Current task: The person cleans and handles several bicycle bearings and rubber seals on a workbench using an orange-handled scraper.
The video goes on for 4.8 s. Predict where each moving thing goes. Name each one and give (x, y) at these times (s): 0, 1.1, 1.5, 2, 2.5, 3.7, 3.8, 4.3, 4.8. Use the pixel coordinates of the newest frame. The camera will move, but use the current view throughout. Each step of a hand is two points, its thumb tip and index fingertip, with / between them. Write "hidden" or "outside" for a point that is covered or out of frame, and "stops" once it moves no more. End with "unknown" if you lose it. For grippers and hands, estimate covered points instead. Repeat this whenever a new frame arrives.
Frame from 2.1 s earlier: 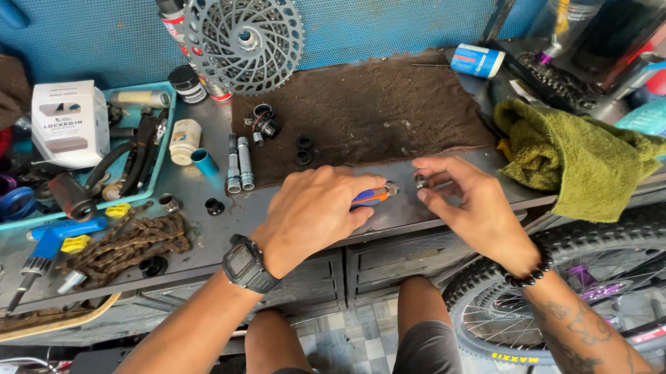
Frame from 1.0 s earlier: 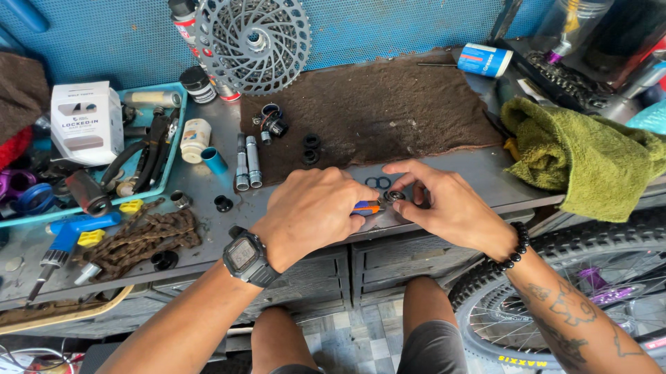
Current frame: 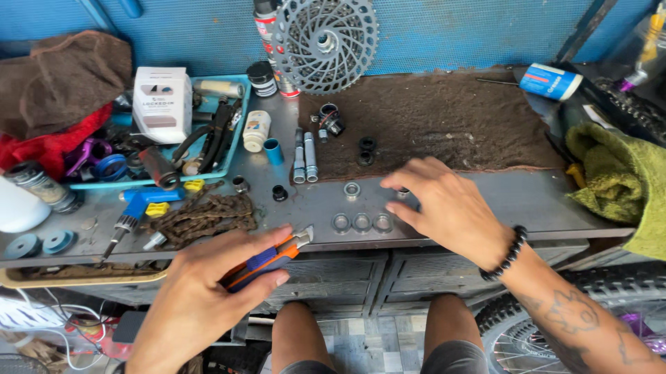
orange and blue scraper knife: (265, 261) (400, 316) (398, 325) (420, 328) (423, 329) (486, 181) (484, 184) (486, 174) (512, 264)
large steel ball bearing: (352, 190) (446, 285) (450, 297) (457, 307) (459, 302) (562, 200) (563, 198) (552, 195) (562, 256)
teal-grey rubber seal ring: hidden hidden hidden hidden (460, 297) (517, 180) (515, 184) (535, 188) (535, 188)
left hand: (284, 278)/(285, 228) (416, 336)/(413, 281) (412, 344)/(417, 292) (428, 344)/(432, 291) (430, 344)/(435, 296) (477, 194)/(495, 173) (475, 199)/(492, 178) (486, 196)/(505, 160) (525, 291)/(561, 237)
right hand: (392, 211)/(387, 189) (465, 295)/(453, 286) (462, 315)/(450, 281) (462, 329)/(461, 290) (462, 323)/(469, 289) (554, 214)/(578, 197) (556, 210)/(579, 193) (569, 202)/(564, 204) (569, 280)/(571, 237)

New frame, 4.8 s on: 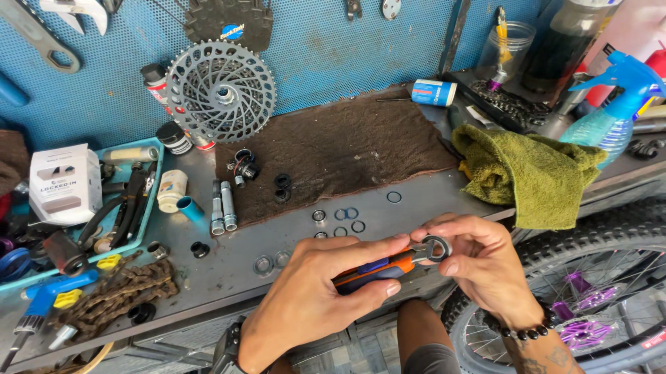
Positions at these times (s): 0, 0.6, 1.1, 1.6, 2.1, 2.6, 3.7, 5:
orange and blue scraper knife: (377, 270) (384, 281) (393, 285) (372, 211) (392, 188) (393, 194) (307, 140) (309, 343)
large steel ball bearing: (436, 248) (433, 259) (434, 261) (460, 176) (451, 177) (445, 179) (370, 199) (369, 202)
large steel ball bearing: (299, 254) (299, 254) (299, 254) (299, 254) (299, 254) (299, 254) (299, 254) (358, 298)
black rubber seal ring: hidden hidden (436, 259) (399, 196) (409, 186) (402, 194) stops
left hand: (392, 291)/(407, 238) (393, 302)/(399, 249) (395, 302)/(403, 254) (378, 227)/(388, 189) (390, 201)/(400, 177) (380, 197)/(393, 186) (283, 162)/(309, 125) (318, 358)/(312, 314)
right hand: (443, 268)/(437, 231) (434, 278)/(434, 240) (435, 279)/(437, 244) (455, 189)/(464, 167) (440, 181)/(455, 167) (437, 185)/(452, 167) (370, 212)/(361, 188) (375, 304)/(353, 282)

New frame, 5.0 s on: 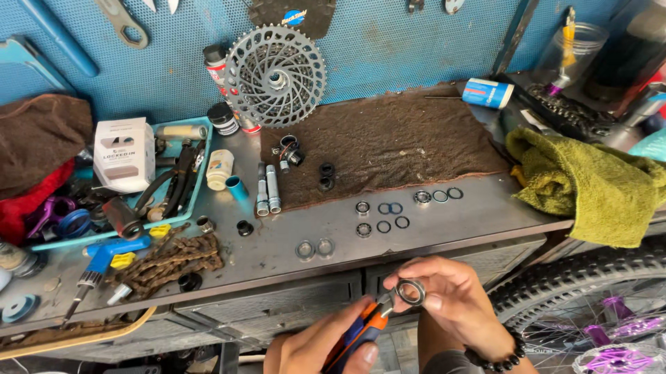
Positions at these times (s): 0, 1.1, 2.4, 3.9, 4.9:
orange and blue scraper knife: (359, 330) (385, 334) (411, 325) (473, 271) (461, 308)
large steel ball bearing: (410, 292) (424, 304) (437, 298) (511, 286) (493, 306)
black rubber seal ring: hidden (424, 305) (438, 295) (461, 205) (461, 205)
left hand: (369, 346)/(361, 302) (400, 347)/(387, 301) (427, 337)/(417, 292) (485, 289)/(491, 242) (462, 329)/(478, 280)
right hand: (430, 299)/(406, 275) (433, 316)/(423, 284) (454, 305)/(437, 283) (529, 299)/(517, 268) (503, 320)/(502, 292)

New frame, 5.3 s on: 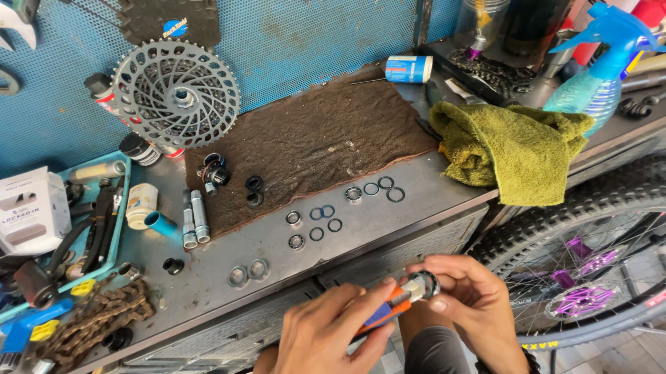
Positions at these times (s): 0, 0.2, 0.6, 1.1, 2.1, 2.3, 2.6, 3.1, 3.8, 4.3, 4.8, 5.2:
orange and blue scraper knife: (385, 310) (354, 256) (356, 210) (352, 220) (94, 330) (117, 361) (174, 331) (283, 367) outside outside outside outside
large steel ball bearing: (427, 285) (421, 273) (426, 287) (435, 275) (359, 215) stops
large steel ball bearing: (258, 269) (258, 269) (258, 269) (258, 269) (258, 269) (254, 268) (247, 267) (329, 323) (317, 344) (330, 347) (328, 359) (318, 356)
teal-grey rubber seal ring: (427, 284) (389, 227) (374, 200) stops
left hand: (385, 324)/(388, 277) (360, 272)/(360, 229) (351, 227)/(361, 198) (336, 226)/(355, 219) (127, 341)/(89, 285) (139, 370)/(106, 325) (187, 353)/(175, 309) (269, 362)/(276, 340) outside/(270, 361) outside/(277, 364) outside/(277, 373) outside/(260, 369)
right hand: (431, 299)/(429, 262) (430, 284)/(427, 259) (437, 298)/(432, 277) (441, 290)/(442, 263) (264, 285)/(254, 254) (262, 281)/(258, 259) (253, 287)/(235, 262) (342, 325)/(330, 317) (325, 357)/(304, 331) (339, 362)/(320, 328) outside/(314, 345) outside/(309, 341)

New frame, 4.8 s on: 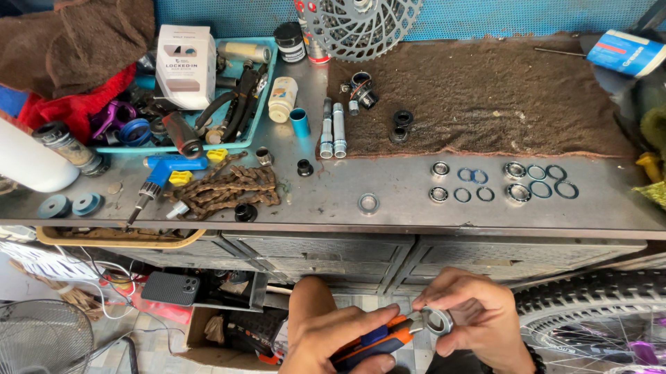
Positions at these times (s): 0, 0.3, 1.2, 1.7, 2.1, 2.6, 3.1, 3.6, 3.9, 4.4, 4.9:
orange and blue scraper knife: (377, 341) (384, 330) (377, 340) (370, 344) (379, 341) (373, 341) (388, 338) (392, 332) (388, 271) (400, 163) (389, 169)
large steel ball bearing: (438, 321) (430, 314) (432, 315) (432, 291) (432, 312) (431, 314) (434, 323) (430, 317) (439, 300) (460, 321) (455, 315)
dark rubber seal ring: hidden hidden hidden hidden hidden hidden hidden (433, 312) (440, 248) (461, 159) (468, 171)
left hand: (388, 365)/(390, 312) (388, 351)/(387, 302) (389, 359)/(388, 310) (385, 360)/(385, 307) (388, 362)/(391, 307) (382, 358)/(387, 306) (392, 358)/(395, 308) (398, 346)/(394, 304) (389, 290)/(395, 243) (395, 182)/(409, 155) (364, 175)/(384, 157)
right hand: (443, 350)/(434, 303) (429, 347)/(434, 297) (434, 344)/(432, 298) (450, 300)/(443, 292) (451, 323)/(437, 292) (447, 330)/(436, 297) (435, 351)/(439, 306) (427, 343)/(437, 301) (442, 319)/(449, 287) (465, 337)/(474, 311) (460, 328)/(475, 307)

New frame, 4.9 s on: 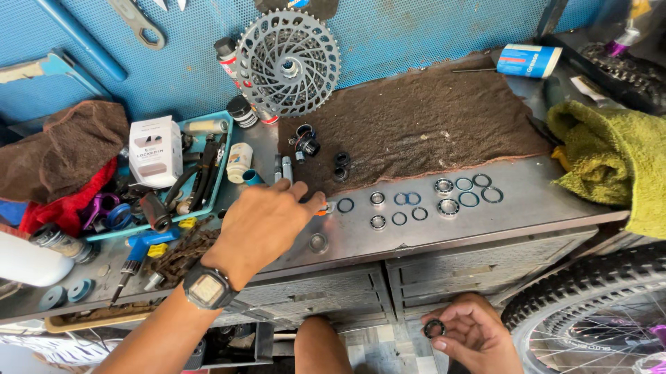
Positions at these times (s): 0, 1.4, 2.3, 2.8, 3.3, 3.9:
orange and blue scraper knife: (322, 209) (341, 232) (428, 336) (450, 339) (476, 344) (409, 334)
large steel ball bearing: (434, 329) (456, 314) (489, 326) (511, 339) (539, 354) (451, 312)
left hand: (301, 219)/(315, 199) (343, 252)/(352, 214) (427, 350)/(435, 302) (510, 329)/(548, 297) (450, 347)/(490, 309) (395, 352)/(409, 310)
right hand: (441, 342)/(449, 318) (477, 321)/(462, 300) (505, 340)/(491, 307) outside/(557, 349) outside/(547, 334) (460, 334)/(461, 298)

